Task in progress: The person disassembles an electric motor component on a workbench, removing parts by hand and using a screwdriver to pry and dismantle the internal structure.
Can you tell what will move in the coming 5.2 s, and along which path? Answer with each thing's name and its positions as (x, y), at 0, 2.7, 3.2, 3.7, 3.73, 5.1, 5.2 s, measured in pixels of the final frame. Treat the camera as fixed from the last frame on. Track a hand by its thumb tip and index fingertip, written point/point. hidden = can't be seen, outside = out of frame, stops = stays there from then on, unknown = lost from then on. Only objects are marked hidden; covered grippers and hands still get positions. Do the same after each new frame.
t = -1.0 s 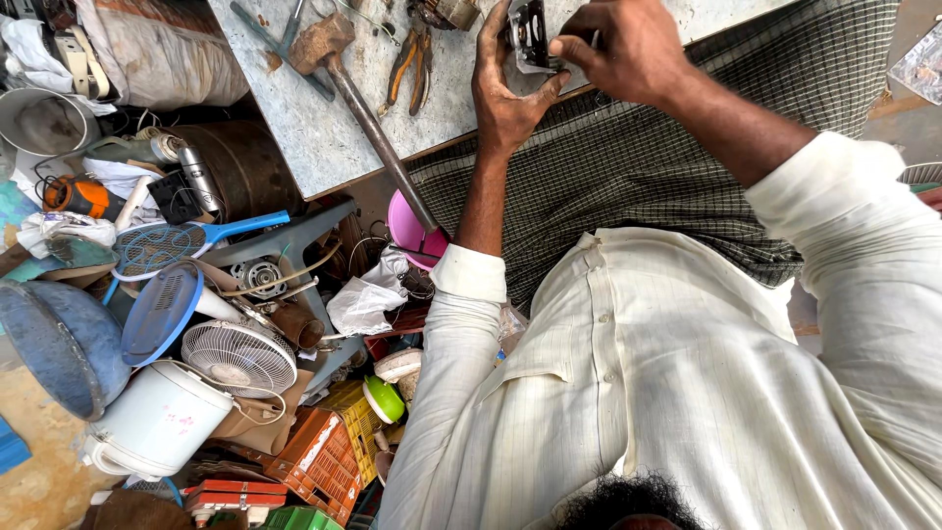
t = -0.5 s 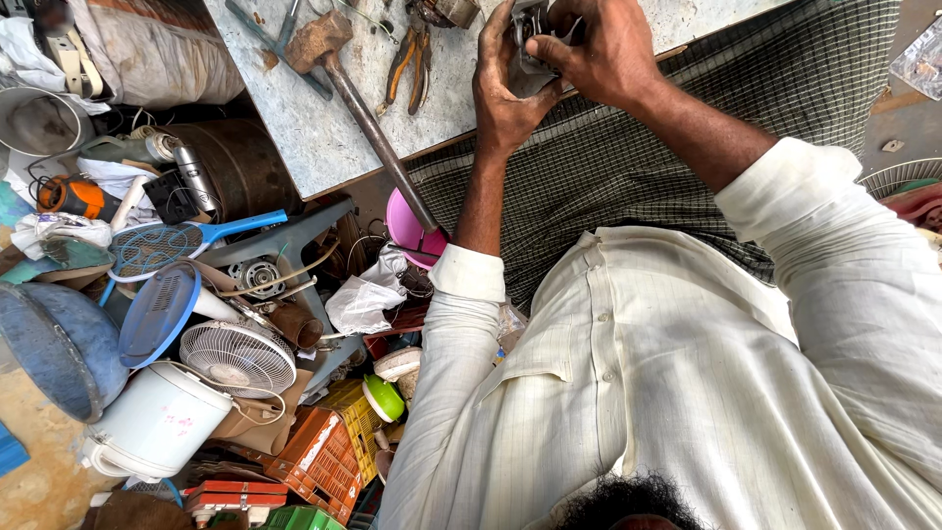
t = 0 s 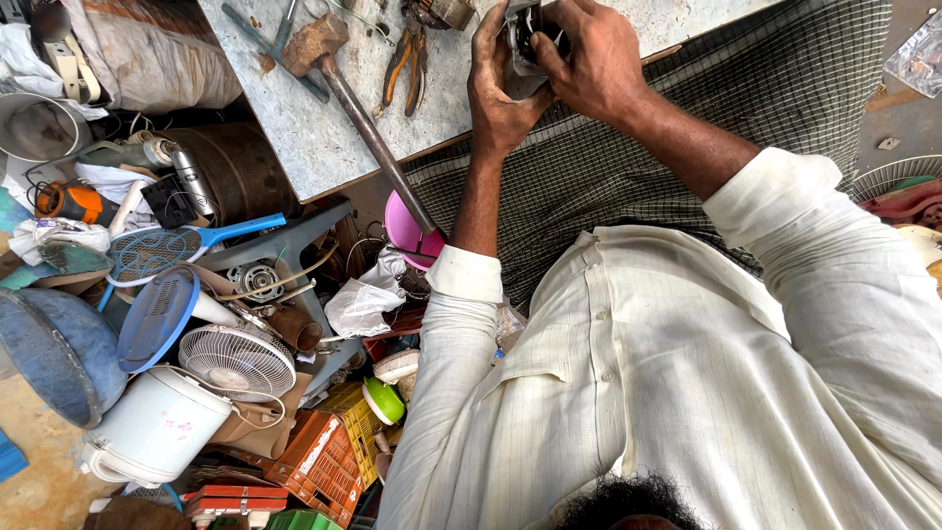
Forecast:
silver motor end bracket: (525, 44) (509, 52) (502, 46) (503, 43) (504, 42) (514, 48) (525, 45)
left hand: (566, 84)/(501, 12) (510, 98)/(492, 17) (497, 82)/(486, 16) (491, 80)/(487, 15) (492, 80)/(487, 14) (542, 91)/(490, 16) (552, 93)/(495, 16)

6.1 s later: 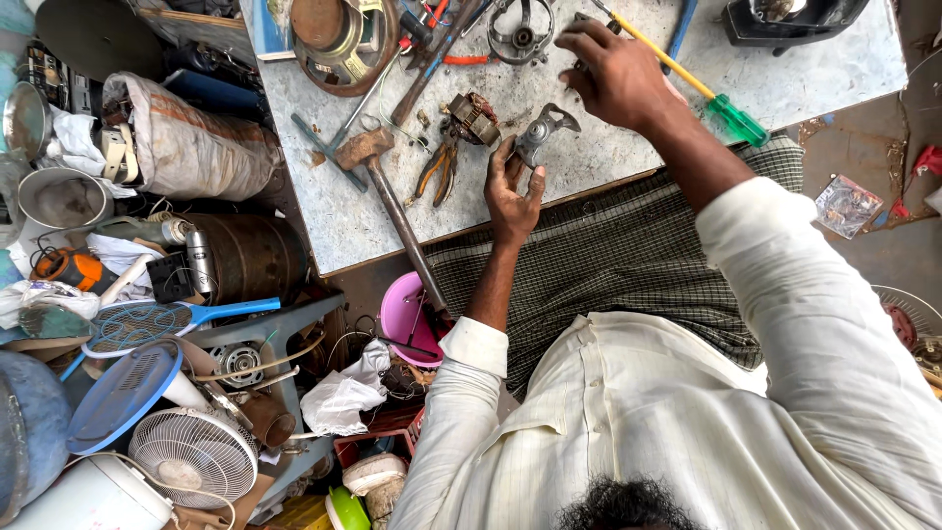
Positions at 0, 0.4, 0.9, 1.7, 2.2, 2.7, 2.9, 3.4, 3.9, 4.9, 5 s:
silver motor end bracket: (540, 132) (533, 131) (533, 113) (552, 110) (536, 101) (595, 124) (570, 105) (534, 104) (485, 180) stops
round metal motor housing: (520, 29) (516, 18) (640, 100) (600, 150) stops
left hand: (542, 169)/(514, 137) (540, 168)/(507, 143) (543, 157)/(507, 128) (565, 141)/(529, 105) (539, 138)/(509, 104) (566, 131)/(584, 114) (540, 129)/(578, 120) (519, 132)/(546, 125) (508, 193)/(481, 167) (514, 204)/(486, 177) (513, 207)/(486, 178)
right hand: (556, 87)/(557, 47) (530, 66)/(523, 43) (684, 89)/(666, 87) (606, 131)/(575, 78) (653, 76)/(684, 20) (605, 111)/(612, 71) (635, 101)/(640, 66) (594, 146)/(556, 107) (540, 180)/(492, 168) (518, 182)/(488, 171) (515, 185)/(484, 171)

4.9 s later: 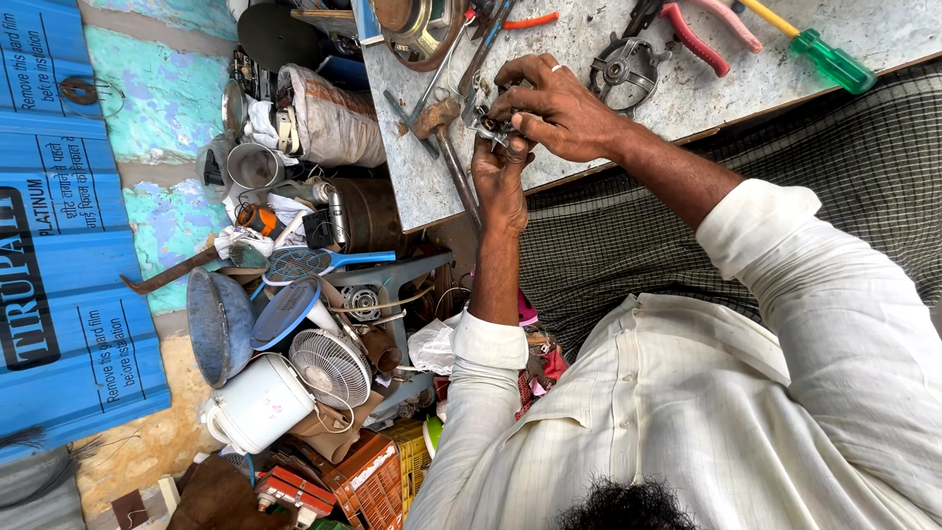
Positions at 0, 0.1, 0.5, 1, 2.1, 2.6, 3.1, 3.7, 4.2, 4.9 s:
silver motor end bracket: (490, 125) (490, 126) (496, 117) (495, 105) (515, 149) (487, 180) (482, 177) (547, 93) (534, 129) (571, 88)
round metal motor housing: (624, 74) (624, 74) (624, 74) (621, 64) (562, 110) (511, 147) (513, 143) (598, 66) (575, 53) (575, 53)
left hand: (521, 145)/(507, 120) (521, 148)/(508, 121) (525, 145)/(511, 117) (504, 124)/(511, 116) (529, 146)/(520, 118) (479, 176)/(500, 147) (477, 177)/(499, 143) (557, 85)/(554, 70) (542, 134)/(537, 111) (590, 105)/(558, 80)
right hand: (517, 121)/(500, 113) (514, 124)/(496, 114) (517, 121)/(499, 112) (649, 31)/(645, 17) (598, 67)/(576, 98) (536, 128)/(528, 107) (530, 212)/(518, 160) (627, 82)/(639, 31) (595, 118)/(597, 29) (574, 161)/(564, 80)

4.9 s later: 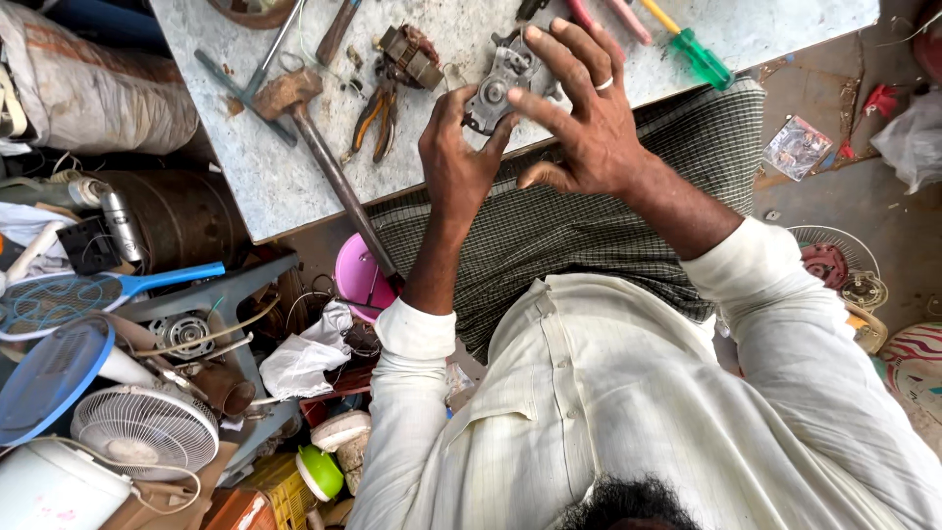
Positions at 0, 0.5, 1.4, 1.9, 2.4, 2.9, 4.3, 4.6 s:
silver motor end bracket: (495, 96) (514, 55) (537, 74) hidden hidden hidden hidden hidden
round metal motor housing: (520, 68) (528, 67) (543, 81) outside outside outside hidden hidden
rusty sledge hammer: (328, 162) (328, 162) (328, 162) (321, 145) (333, 198) (392, 48) outside outside
left hand: (517, 117)/(480, 86) (546, 86)/(492, 38) (524, 185)/(444, 139) (391, 201)/(342, 206) (388, 262)/(383, 264) (445, 180)/(437, 167) outside (637, 20)/outside
right hand: (515, 183)/(501, 91) (608, 83)/(611, 38) (561, 64)/(578, 3) unknown

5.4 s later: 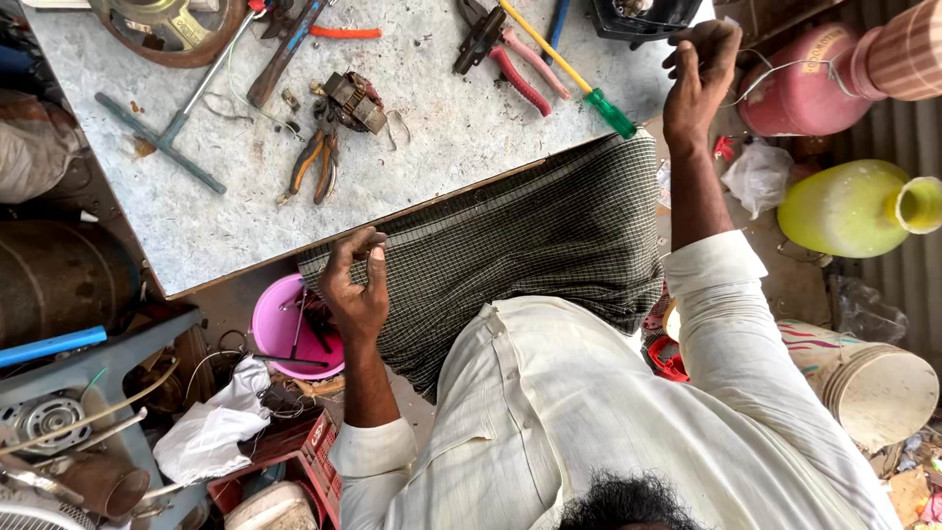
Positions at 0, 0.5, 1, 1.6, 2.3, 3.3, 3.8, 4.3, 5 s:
motor stator with copper windings: (353, 103) (353, 103) (350, 104) (419, 134) (420, 133) (417, 134) (415, 135) (409, 130) (413, 137)
yellow screwdriver with green handle: (559, 62) (559, 62) (559, 62) (559, 62) (559, 62) (559, 62) (559, 62) (538, 40) (549, 166)
left hand: (376, 248)/(370, 229) (344, 259)/(330, 241) (389, 132)/(300, 84) (443, 139)/(379, 114) (462, 151)/(386, 115) (456, 156)/(380, 117) (454, 152)/(378, 119) (443, 151)/(365, 112) (453, 157)/(371, 120)
right hand: (688, 39)/(701, 35) (613, 80)/(623, 72) (517, 106)/(518, 93) (506, 106)/(512, 85) (510, 106)/(515, 83) (507, 105)/(512, 83) (541, 79)/(539, 65) (579, 101)/(586, 72) (629, 201)/(606, 173)

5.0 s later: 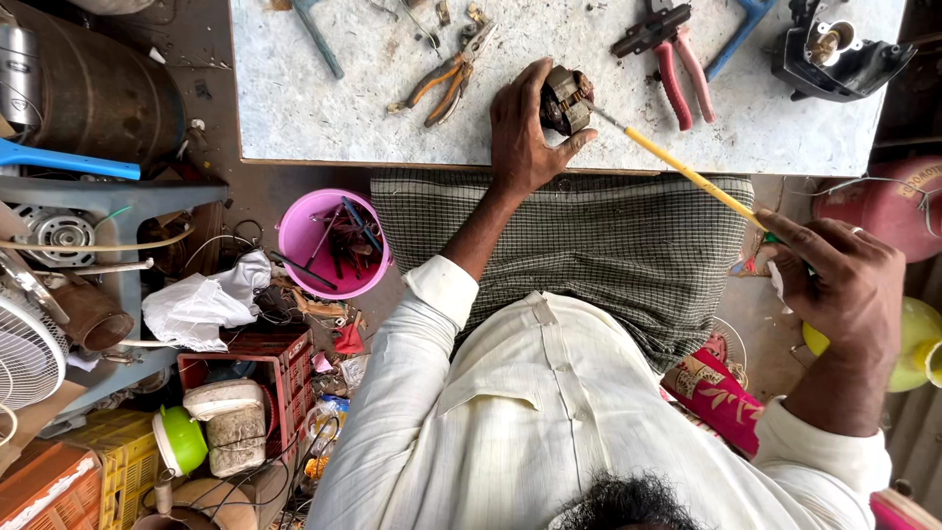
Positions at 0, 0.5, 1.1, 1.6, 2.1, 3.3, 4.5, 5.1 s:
yellow screwdriver with green handle: (699, 180) (690, 174) (700, 123) (717, 132) (633, 200) (687, 196) (640, 191) (762, 42)
right hand: (773, 243)/(770, 206) (773, 241)/(755, 208) (794, 206)/(777, 138) (812, 195)/(779, 153) (675, 264)/(672, 242) (746, 263)/(734, 230) (663, 258)/(669, 230) (729, 117)/(745, 90)

